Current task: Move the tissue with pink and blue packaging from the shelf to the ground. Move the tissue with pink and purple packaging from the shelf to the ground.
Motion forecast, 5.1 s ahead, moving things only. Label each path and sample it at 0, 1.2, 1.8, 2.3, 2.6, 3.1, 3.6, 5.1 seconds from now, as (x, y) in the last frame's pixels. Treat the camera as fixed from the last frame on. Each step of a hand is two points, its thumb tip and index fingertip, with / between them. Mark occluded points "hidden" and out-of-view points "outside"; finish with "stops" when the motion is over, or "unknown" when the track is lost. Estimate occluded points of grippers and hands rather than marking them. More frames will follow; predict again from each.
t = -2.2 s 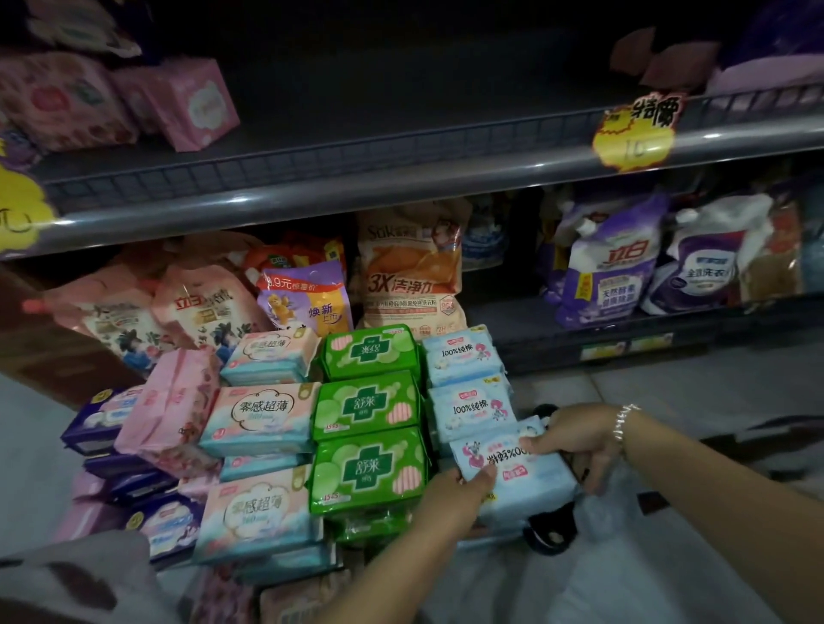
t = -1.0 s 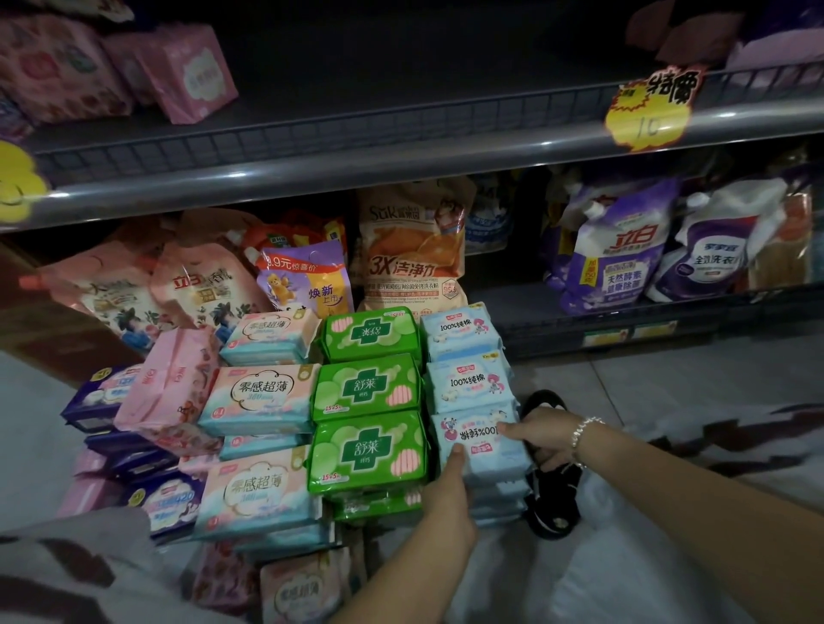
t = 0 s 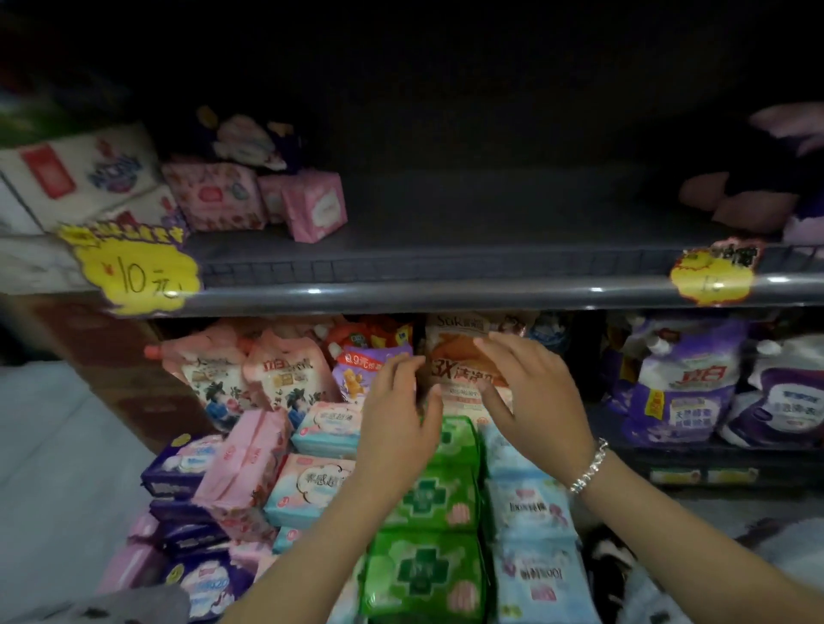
purple tissue pack: (247, 142) (247, 142) (255, 147) (294, 156) (246, 146) (136, 317) (113, 528) (190, 568)
small pink tissue pack with cloud label: (314, 205) (320, 202) (321, 196) (331, 188) (325, 171) (232, 331) (180, 483) (197, 500)
left hand: (436, 383)/(423, 357) (310, 190)/(303, 177) (229, 125)/(165, 107) (277, 134)/(222, 120) (223, 99)/(178, 130) (73, 318)/(50, 350) (78, 563)/(100, 593) (146, 494)/(169, 494)
right hand: (482, 380)/(478, 346) (328, 189)/(365, 166) (311, 189)/(342, 177) (321, 182)/(356, 175) (321, 167)/(358, 161) (228, 318)/(277, 308) (180, 465)/(229, 443) (210, 474)/(257, 460)

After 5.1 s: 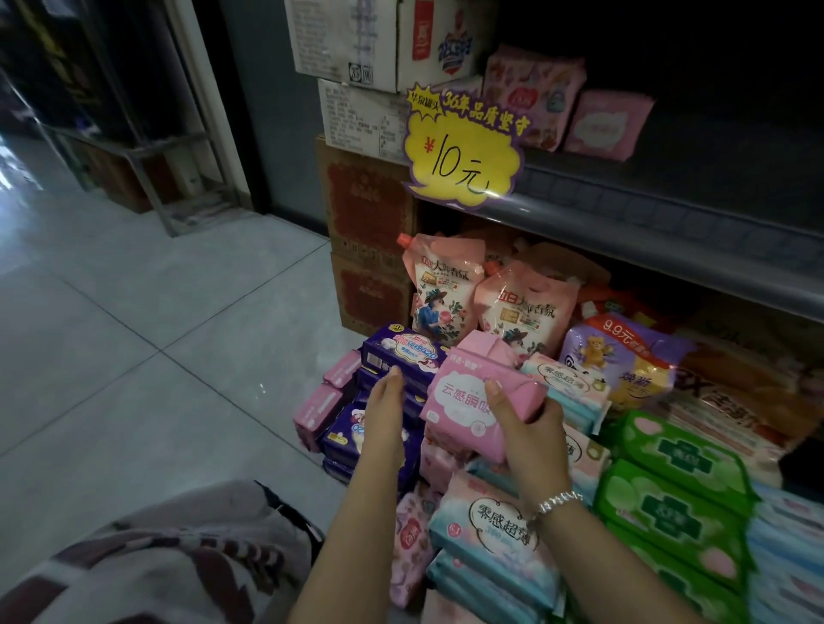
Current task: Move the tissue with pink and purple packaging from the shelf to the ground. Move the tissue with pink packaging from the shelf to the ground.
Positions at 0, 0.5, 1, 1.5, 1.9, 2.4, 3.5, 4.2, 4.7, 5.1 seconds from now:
small pink tissue pack with cloud label: (479, 403) (556, 453) (487, 417) (360, 321) (328, 357) (347, 354) (340, 353) stops
small pink tissue pack with cloud label: (608, 125) (608, 125) (608, 125) (608, 125) (608, 125) (608, 125) (608, 125) (609, 116) (595, 125) (711, 108)
large pink patterned tissue pack: (529, 98) (529, 98) (529, 98) (529, 98) (529, 98) (529, 98) (529, 98) (533, 90) (520, 100) (585, 84)
left hand: (398, 367)/(405, 375) (554, 432)/(528, 405) (452, 356)/(472, 405) (335, 297)/(338, 309) (319, 352)/(313, 358) (343, 348)/(329, 353) (432, 239)/(427, 213) (576, 98)/(575, 43) (550, 121)/(557, 57) (653, 81)/(615, 24)
right hand: (489, 383)/(515, 389) (600, 428)/(581, 424) (535, 390)/(521, 375) (380, 288)/(387, 277) (375, 330)/(382, 331) (384, 339)/(390, 338) (475, 258)/(474, 242) (620, 122)/(646, 74) (617, 128)/(632, 99) (728, 96)/(776, 80)

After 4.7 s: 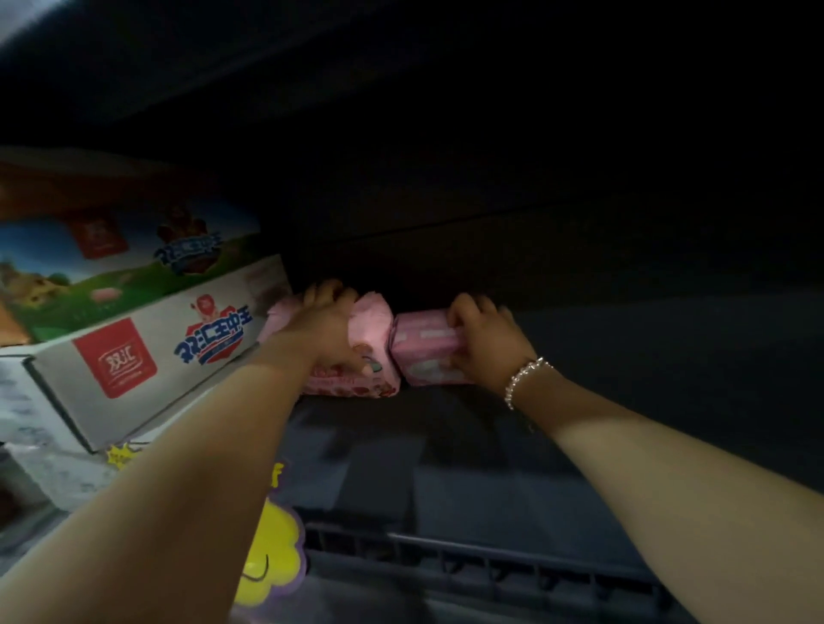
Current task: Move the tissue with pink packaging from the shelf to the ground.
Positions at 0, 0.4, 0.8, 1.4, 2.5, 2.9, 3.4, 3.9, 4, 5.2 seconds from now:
small pink tissue pack with cloud label: (431, 347) (539, 334) outside outside outside outside outside outside outside outside
large pink patterned tissue pack: (335, 345) (368, 346) (312, 586) outside hidden outside outside outside outside outside
left hand: (370, 370)/(353, 295) (440, 343)/(365, 283) outside/(329, 369) unknown
right hand: (450, 357)/(452, 319) (545, 349)/(593, 301) unknown

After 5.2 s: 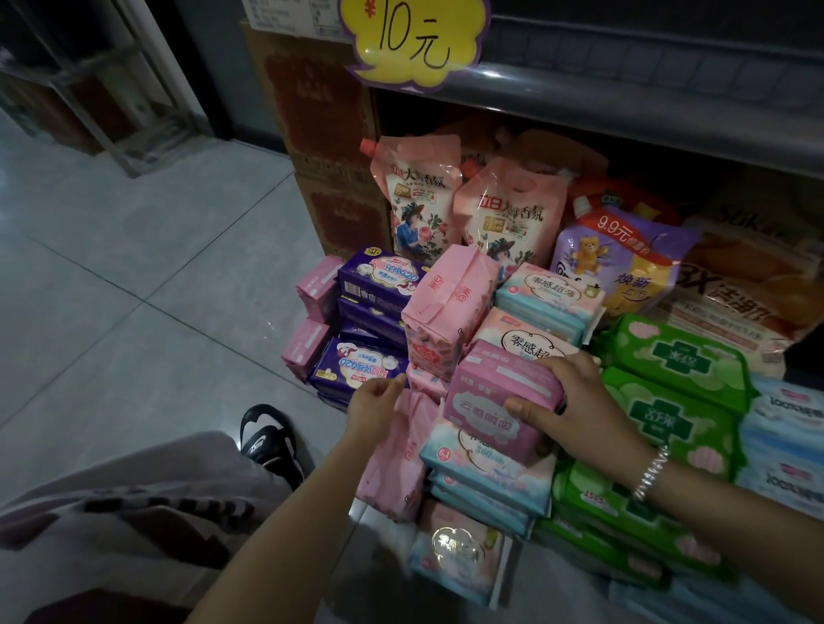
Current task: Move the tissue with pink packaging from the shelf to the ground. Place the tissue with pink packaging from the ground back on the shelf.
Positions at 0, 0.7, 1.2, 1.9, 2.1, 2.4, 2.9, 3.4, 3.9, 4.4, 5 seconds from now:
small pink tissue pack with cloud label: (502, 401) (429, 356) (326, 286) (302, 334) (303, 335) (306, 337) (306, 316) (298, 326) stops
left hand: (399, 373)/(401, 387) (386, 298)/(405, 312) (283, 258)/(290, 276) (285, 323)/(279, 337) (288, 330)/(277, 341) (288, 335)/(267, 352) (302, 308)/(282, 304) (444, 296)/(446, 277) (597, 412)/(599, 400) (617, 419)/(622, 420) (615, 451)/(599, 425)
right hand: (505, 399)/(526, 357) (423, 322)/(435, 296) (328, 256)/(333, 232) (369, 296)/(377, 294) (370, 297)/(377, 295) (369, 293)/(376, 292) (385, 290)/(387, 276) (529, 316)/(521, 289) (691, 442)/(684, 394) (699, 490)/(700, 452) (709, 503)/(718, 472)

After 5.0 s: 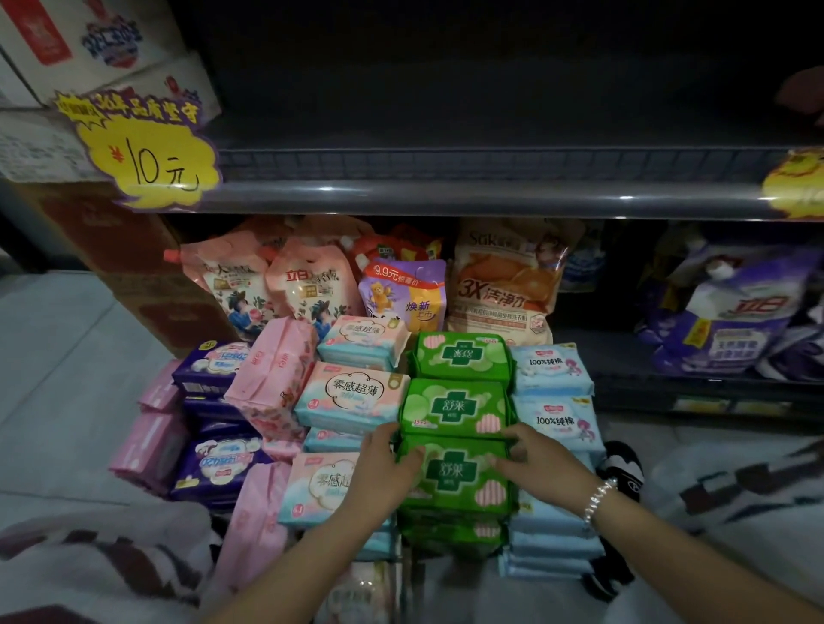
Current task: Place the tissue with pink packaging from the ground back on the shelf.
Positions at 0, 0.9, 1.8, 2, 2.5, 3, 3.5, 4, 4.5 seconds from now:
small pink tissue pack with cloud label: (162, 386) (162, 386) (162, 386) (162, 386) (162, 386) (162, 386) (154, 390) (172, 400) (164, 402)
left hand: (419, 446)/(408, 430) (392, 447)/(389, 450) (410, 447)/(402, 443) (354, 401)/(350, 388) (180, 352)/(184, 344) (138, 398)/(140, 396) (163, 434)/(128, 425) (150, 446)/(113, 429) (115, 440)/(88, 439)
right hand: (483, 458)/(494, 431) (463, 454)/(486, 414) (462, 467)/(490, 422) (441, 427)/(457, 382) (267, 368)/(268, 331) (184, 368)/(178, 344) (148, 398)/(137, 381) (173, 409)/(151, 389) (157, 408)/(151, 393)

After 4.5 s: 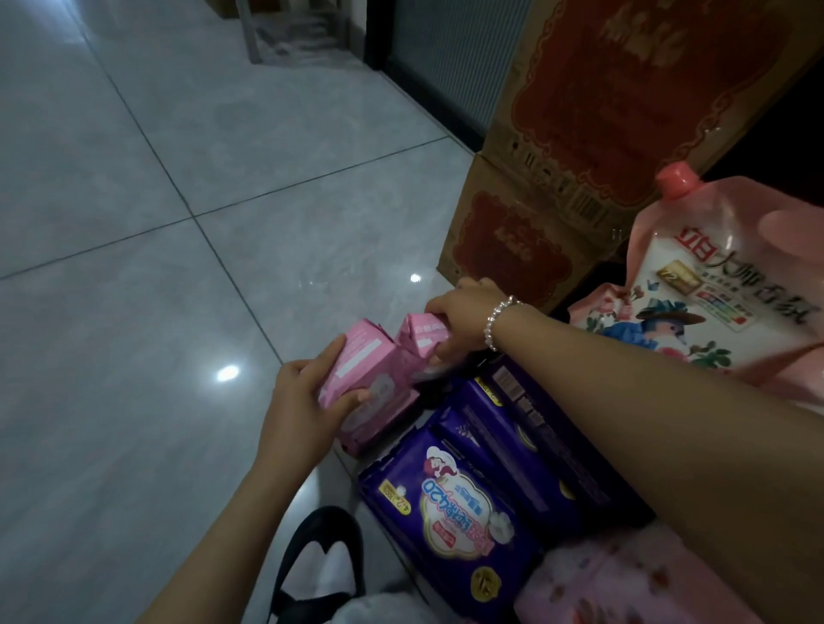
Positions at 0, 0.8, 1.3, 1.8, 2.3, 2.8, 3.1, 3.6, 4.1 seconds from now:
small pink tissue pack with cloud label: (426, 337) outside hidden hidden hidden hidden hidden outside outside
small pink tissue pack with cloud label: (367, 380) (782, 126) hidden hidden hidden hidden hidden hidden outside

